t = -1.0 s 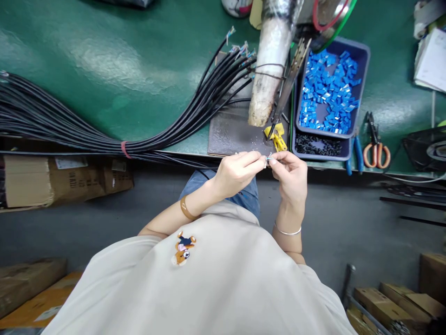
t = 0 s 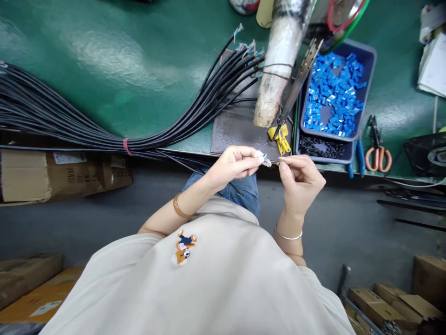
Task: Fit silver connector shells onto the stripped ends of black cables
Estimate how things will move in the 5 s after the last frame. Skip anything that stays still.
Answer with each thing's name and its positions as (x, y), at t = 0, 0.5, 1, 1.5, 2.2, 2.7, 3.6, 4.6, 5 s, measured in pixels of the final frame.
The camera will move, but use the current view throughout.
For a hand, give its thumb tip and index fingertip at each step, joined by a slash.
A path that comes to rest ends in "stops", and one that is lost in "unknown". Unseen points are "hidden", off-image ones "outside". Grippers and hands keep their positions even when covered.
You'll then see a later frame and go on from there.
black cable with stripped end: (256, 159) (255, 172) (244, 149) (250, 151) (254, 158) (254, 159) (252, 167) (228, 150) (236, 149)
thin silver wire: hidden (321, 114) (316, 93) hidden hidden hidden hidden hidden hidden
left hand: (269, 160)/(262, 167) (269, 182)/(268, 184) (258, 152)/(252, 155) (268, 155)/(259, 157) (271, 159)/(265, 160) (269, 160)/(267, 161) (267, 169)/(263, 159) (246, 154)/(241, 155) (249, 150)/(247, 149)
right hand: (280, 162)/(279, 159) (332, 156)/(330, 150) (315, 146)/(316, 146) (304, 156)/(306, 156) (274, 160)/(275, 159) (274, 158)/(275, 158) (272, 165)/(276, 158) (334, 122)/(337, 123) (331, 125)/(337, 124)

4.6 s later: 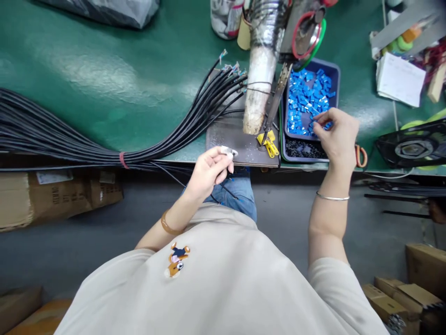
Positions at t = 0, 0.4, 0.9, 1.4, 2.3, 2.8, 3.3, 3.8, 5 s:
black cable with stripped end: (223, 156) (230, 155) (243, 155) (246, 158) (248, 151) stops
small blue connector: hidden hidden (278, 157) (262, 160) (265, 148) stops
left hand: (239, 159)/(235, 161) (242, 155)/(240, 155) (260, 158)/(252, 159) (259, 161)/(253, 162) (261, 154)/(257, 157) (261, 151)/(260, 152) (262, 149)/(260, 150) (260, 151)/(257, 152) (261, 153)/(256, 154)
right hand: (315, 126)/(317, 127) (313, 129)/(317, 128) (282, 157)/(286, 161) (264, 168)/(266, 167) (266, 162)/(266, 165) (267, 160)/(268, 162) (267, 158)/(268, 160) (267, 158)/(269, 160) (267, 156)/(268, 157)

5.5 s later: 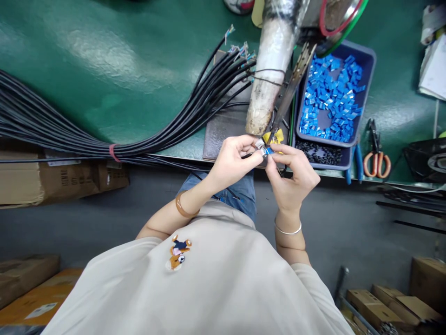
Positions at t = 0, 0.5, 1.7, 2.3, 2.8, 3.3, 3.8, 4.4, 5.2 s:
black cable with stripped end: (250, 152) (249, 152) (250, 172) (248, 172) (249, 172) (250, 171) (244, 166) (243, 164) (245, 153)
small blue connector: (268, 151) (270, 149) (272, 171) (271, 175) (268, 175) (269, 172) (271, 169) (267, 161) (269, 147)
left hand: (262, 153)/(260, 157) (262, 153)/(261, 155) (266, 175)/(260, 180) (263, 176)/(259, 176) (260, 176)/(259, 179) (260, 174)/(258, 178) (264, 170)/(258, 166) (259, 164)/(252, 163) (261, 151)/(255, 154)
right hand: (270, 160)/(269, 161) (270, 159)/(269, 159) (277, 170)/(280, 172) (276, 173)/(270, 165) (271, 171)/(271, 168) (269, 172)/(272, 173) (278, 165)/(275, 167) (294, 164)/(296, 154) (272, 159)/(273, 160)

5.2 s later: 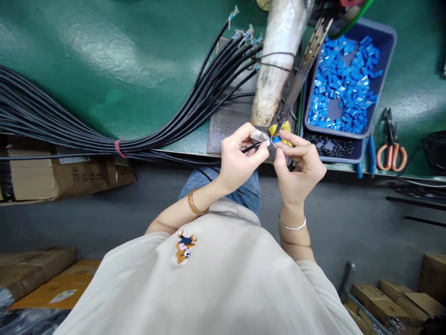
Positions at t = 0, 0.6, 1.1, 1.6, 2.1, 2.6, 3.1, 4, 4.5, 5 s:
black cable with stripped end: (251, 147) (251, 148) (251, 149) (251, 150) (258, 152) (261, 149) (253, 149) (253, 145) (248, 184) (233, 166)
small blue connector: (276, 140) (278, 140) (277, 141) (275, 143) (271, 150) (274, 145) (272, 149) (275, 145) (258, 212) (270, 170)
thin silver wire: (275, 146) hidden hidden hidden hidden hidden hidden hidden (297, 146) (372, 155)
left hand: (267, 144)/(261, 147) (267, 145)/(261, 148) (266, 146)/(260, 149) (265, 148)/(260, 150) (259, 156)/(268, 149) (261, 152)/(270, 145) (271, 149)/(263, 154) (270, 145)/(266, 147) (267, 191)/(262, 192) (225, 104)/(220, 106)
right hand: (279, 153)/(280, 154) (280, 150)/(279, 154) (279, 151)/(279, 153) (277, 152)/(276, 152) (277, 154)/(275, 155) (276, 151)/(276, 154) (275, 154)/(277, 156) (275, 154)/(275, 157) (338, 155)/(341, 159) outside/(395, 181)

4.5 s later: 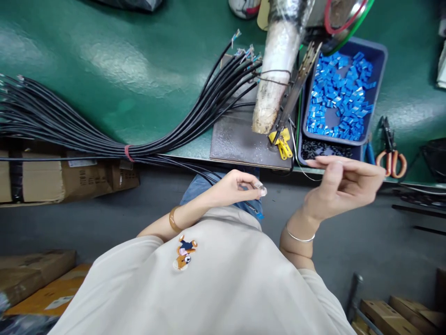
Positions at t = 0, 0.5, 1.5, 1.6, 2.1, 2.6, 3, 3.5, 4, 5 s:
black cable with stripped end: (249, 188) (235, 170) hidden hidden hidden hidden hidden hidden hidden hidden
black cable with stripped end: hidden (220, 109) (250, 174) (252, 170) (252, 166) (252, 168) (248, 170) (248, 172) (266, 176) (254, 164)
small blue connector: (259, 215) (270, 174) (270, 174) (270, 174) (270, 174) (270, 174) (270, 174) hidden hidden hidden
thin silver wire: (295, 152) (367, 161) (314, 127) (303, 132) hidden hidden hidden hidden hidden hidden
left hand: (267, 195)/(263, 196) (227, 113)/(223, 114) (265, 183)/(266, 181) (269, 178)/(269, 178) (269, 170)/(267, 171) (267, 169)/(262, 171) (270, 178)/(262, 174) (269, 180)/(262, 176) (268, 182)/(260, 189) (272, 168)/(264, 171)
right hand: (334, 160)/(338, 165) outside/(391, 186) (337, 154)/(346, 156) (321, 161)/(328, 158) (273, 167)/(274, 164) (272, 165)/(270, 168) (272, 166)/(271, 165) (270, 170)/(269, 168) (290, 170)/(287, 167) (279, 170)/(279, 164)

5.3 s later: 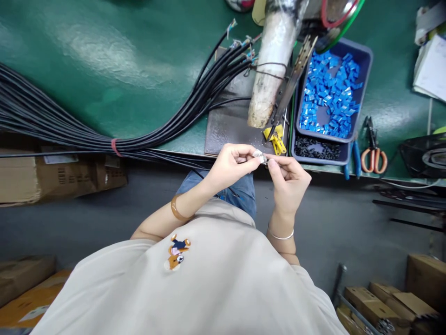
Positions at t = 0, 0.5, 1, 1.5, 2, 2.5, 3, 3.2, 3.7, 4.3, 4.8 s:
black cable with stripped end: (247, 158) (247, 161) (247, 163) (246, 164) (245, 165) (254, 194) (228, 159) (237, 166) (244, 170) (251, 156) (247, 149)
small blue connector: hidden hidden hidden hidden hidden hidden hidden hidden (318, 143) (275, 160) (275, 151)
thin silver wire: hidden hidden hidden hidden hidden (326, 102) (316, 110) (311, 114) (300, 123) hidden hidden
left hand: (267, 161)/(260, 165) (263, 161)/(263, 164) (260, 163)/(260, 164) (259, 168)/(258, 170) (257, 167)/(255, 167) (250, 196)/(248, 206) (239, 167)/(243, 155) (244, 163)/(248, 163) (264, 167)/(260, 171) (269, 163)/(259, 161) (261, 158)/(253, 158)
right hand: (269, 160)/(267, 157) (270, 158)/(267, 156) (267, 160)/(264, 158) (264, 165)/(267, 169) (290, 163)/(288, 158) (341, 148)/(343, 145) (332, 112)/(338, 115) (329, 107)/(337, 115) (321, 144)/(324, 146) (278, 169)/(278, 172) (285, 160)/(284, 162)

